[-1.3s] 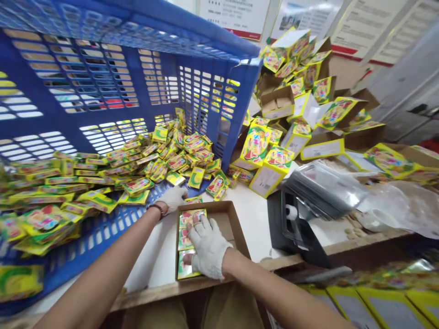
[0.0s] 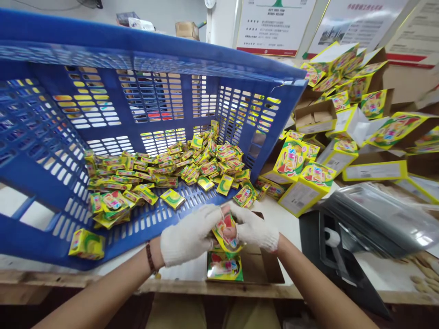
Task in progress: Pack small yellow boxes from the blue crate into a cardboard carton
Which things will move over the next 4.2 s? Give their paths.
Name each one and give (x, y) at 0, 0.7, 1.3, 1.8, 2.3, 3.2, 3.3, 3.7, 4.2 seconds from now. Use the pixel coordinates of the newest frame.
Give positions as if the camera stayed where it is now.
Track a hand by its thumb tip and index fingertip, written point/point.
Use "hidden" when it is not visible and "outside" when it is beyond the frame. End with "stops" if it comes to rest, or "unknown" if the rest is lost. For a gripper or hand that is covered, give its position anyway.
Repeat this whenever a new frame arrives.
stack of small yellow boxes: (227, 232) (224, 223) (227, 234) (253, 241) (256, 252) (258, 262) (258, 262) (254, 271) (252, 268)
left hand: (212, 230)/(226, 205) (215, 203)/(222, 210) (232, 238)/(224, 218) (243, 240)/(237, 239) (243, 273)/(235, 266) (242, 280)/(234, 274) (241, 281)/(233, 276) (243, 282)/(234, 274) (265, 299)/(256, 284)
right hand: (221, 230)/(217, 220) (226, 238)/(222, 212) (228, 259)/(223, 222) (264, 255)/(250, 236) (256, 264)/(250, 254) (260, 275)/(250, 260) (258, 273)/(249, 261) (260, 268)/(244, 257) (264, 272)/(254, 263)

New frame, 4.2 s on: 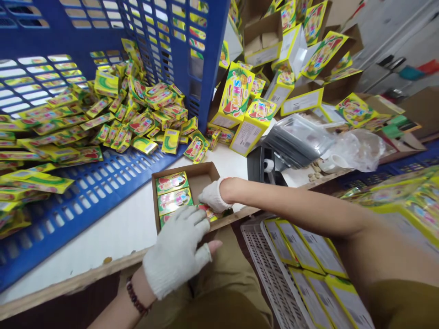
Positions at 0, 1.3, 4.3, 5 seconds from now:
small yellow box: (171, 141) (141, 152) hidden hidden
bunch of small yellow boxes: (196, 149) (196, 149) (175, 203) (171, 196)
left hand: (215, 237)/(208, 228) (137, 154)/(143, 145) unknown
right hand: (217, 214)/(209, 210) (211, 164)/(204, 162) (189, 212)/(178, 205) (173, 207)/(176, 194)

